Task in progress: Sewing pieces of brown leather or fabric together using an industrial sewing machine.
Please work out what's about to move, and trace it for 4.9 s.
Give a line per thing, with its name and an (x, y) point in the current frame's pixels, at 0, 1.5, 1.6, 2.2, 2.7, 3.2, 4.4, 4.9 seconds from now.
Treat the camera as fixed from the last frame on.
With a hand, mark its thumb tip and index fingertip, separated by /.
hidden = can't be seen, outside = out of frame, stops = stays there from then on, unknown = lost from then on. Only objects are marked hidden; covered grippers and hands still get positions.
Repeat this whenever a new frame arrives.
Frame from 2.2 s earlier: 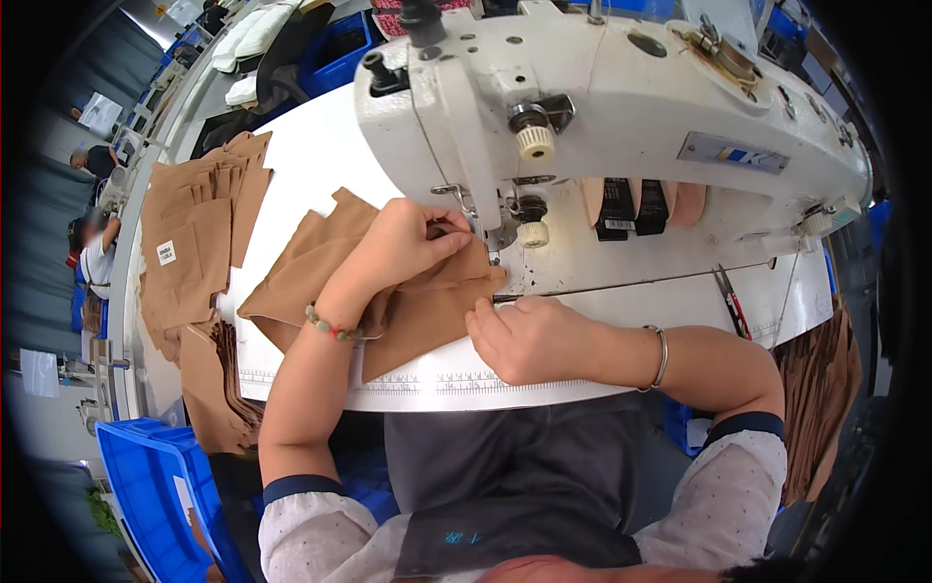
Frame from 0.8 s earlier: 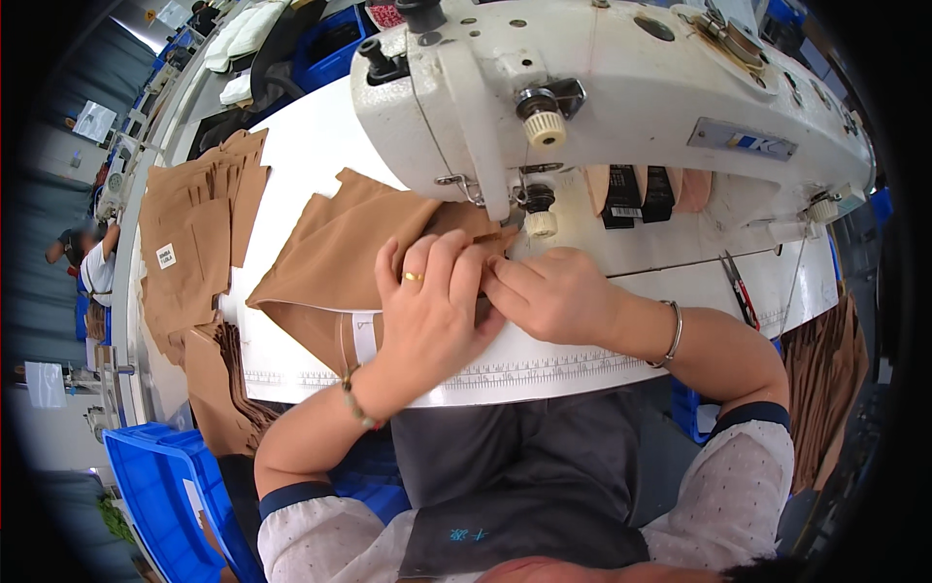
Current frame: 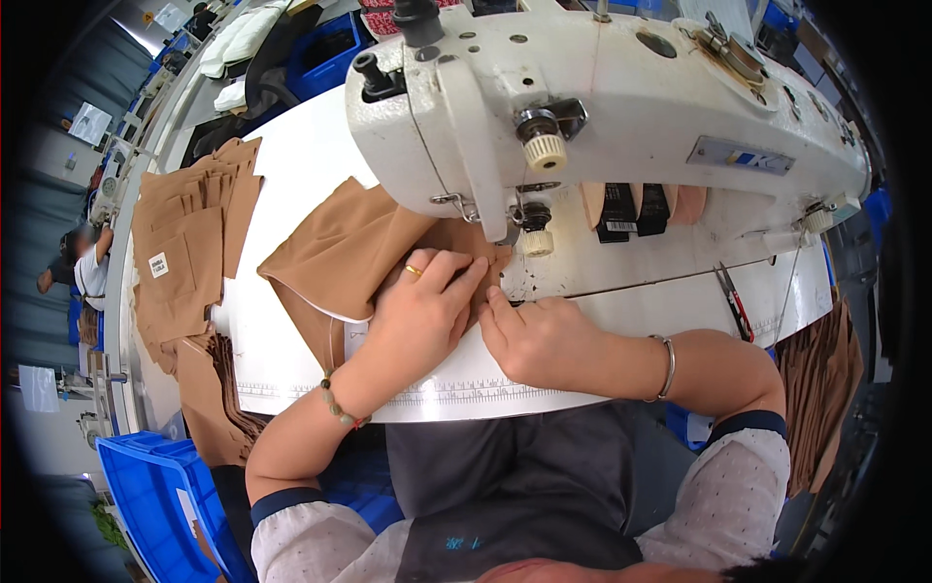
brown fabric bag lining with white strip: (374, 267) (363, 252) (363, 249) (342, 227) (338, 226) (340, 230) (351, 246) (342, 273)
left hand: (464, 297)/(484, 258) (463, 271)/(481, 242) (462, 262)/(479, 235) (453, 230)/(446, 230) (451, 231)/(455, 215) (451, 232)/(451, 218) (385, 325)/(367, 313) (390, 277)/(389, 286)
right hand: (508, 330)/(496, 305) (503, 300)/(505, 289) (504, 292)/(501, 280) (502, 285)/(503, 276) (504, 284)/(503, 277) (506, 286)/(503, 274) (509, 276)/(494, 259) (495, 293)/(482, 276)

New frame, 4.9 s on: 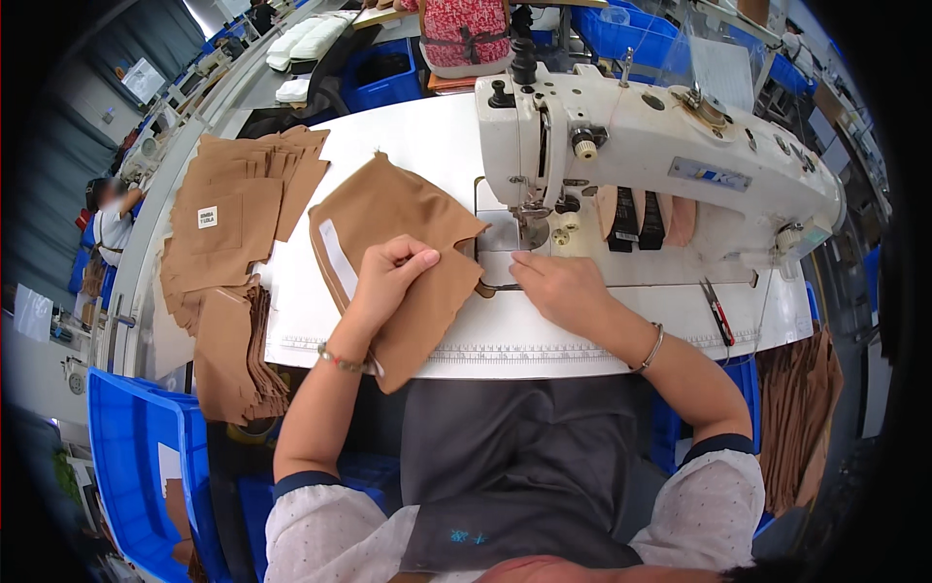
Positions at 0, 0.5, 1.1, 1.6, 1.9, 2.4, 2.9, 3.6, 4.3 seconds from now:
brown fabric bag lining with white strip: (398, 248) (422, 312) (433, 314) (367, 349) (301, 311) (430, 285) (438, 281) (438, 277) (415, 272)
left hand: (438, 258)/(434, 266) (369, 265)/(375, 279) (414, 301)/(415, 299) (301, 298)/(304, 296) (327, 217)/(331, 209) (499, 237)/(500, 229) (507, 230)/(511, 206) (508, 231)/(504, 204) (504, 293)/(516, 263)
right hand: (521, 285)/(513, 268) (493, 332)/(510, 331) (508, 328)/(506, 322) (410, 411)/(369, 396) (421, 354)/(399, 334) (524, 315)/(515, 302) (525, 311)/(517, 296) (530, 307)/(521, 291) (530, 320)/(524, 304)

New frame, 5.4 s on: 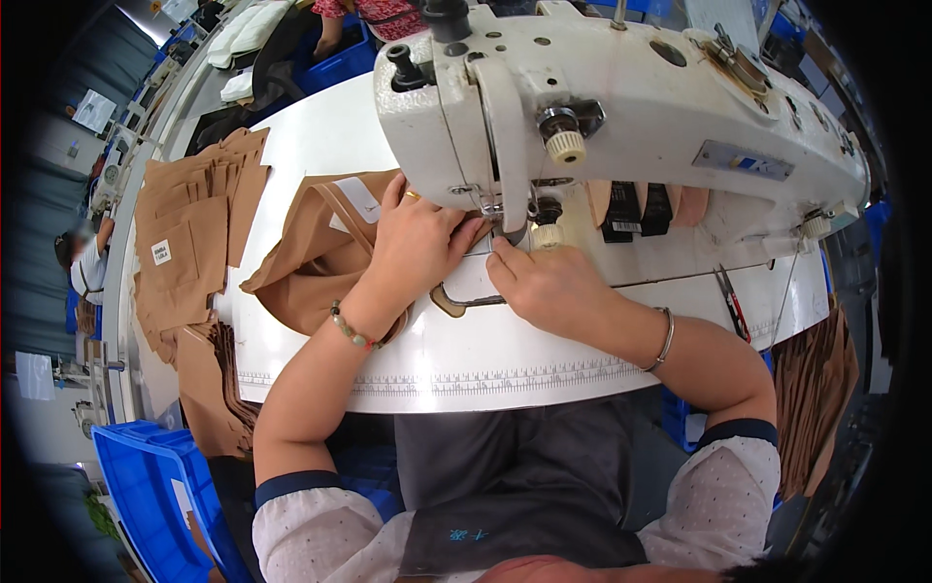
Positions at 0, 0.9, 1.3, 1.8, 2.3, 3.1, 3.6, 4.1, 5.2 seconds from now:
brown fabric bag lining with white strip: (342, 248) (356, 326) (337, 356) (449, 327) (467, 313) (839, 402) (825, 389) hidden hidden
brown fabric panel with pocket and label: (178, 262) (178, 262) (178, 262) (178, 262) (178, 262) (178, 262) (178, 262) (178, 262) (378, 301)
left hand: (474, 225)/(465, 216) (242, 350)/(234, 318) (230, 347)/(232, 327) (279, 296)/(285, 291) (321, 285)/(290, 262) (312, 277)/(298, 262) (330, 296)/(320, 284) (200, 321)/(190, 317) (244, 364)/(235, 351)
right hand: (513, 279)/(504, 264) (465, 294)/(463, 289) (444, 311)/(440, 303) (643, 299)/(637, 295) (445, 403)/(421, 352) (814, 421)/(833, 396) (845, 357)/(855, 329) (831, 343)/(843, 318) (461, 364)/(449, 326)

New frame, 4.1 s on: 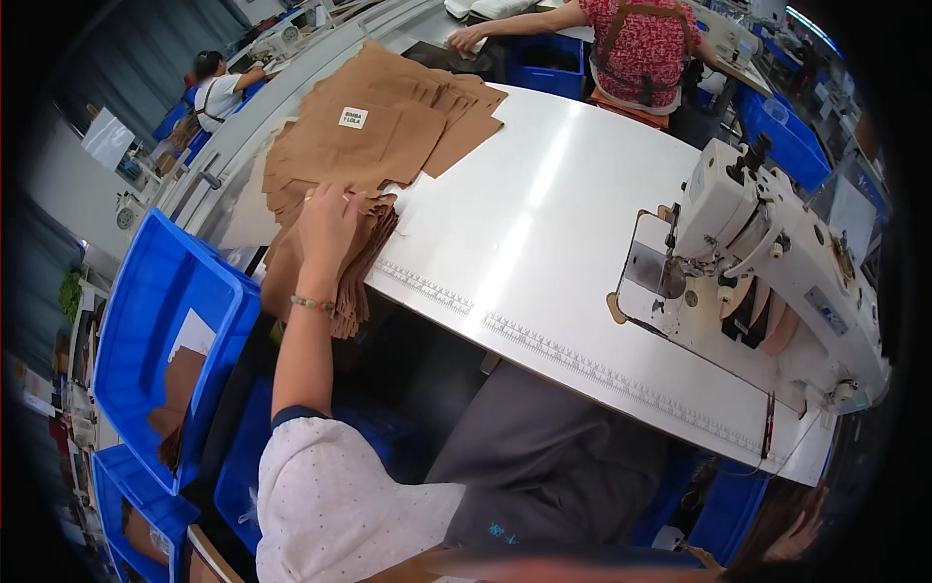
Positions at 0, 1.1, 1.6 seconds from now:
brown fabric panel with pocket and label: (354, 138) (515, 283) (520, 289)
plain brown fabric panel: (296, 262) (296, 262) (342, 244)
left hand: (361, 194)/(352, 185) (387, 255)/(388, 240) (359, 176)/(371, 180)
right hand: (804, 515)/(821, 499) (580, 364)/(594, 328) (557, 369)/(566, 316)

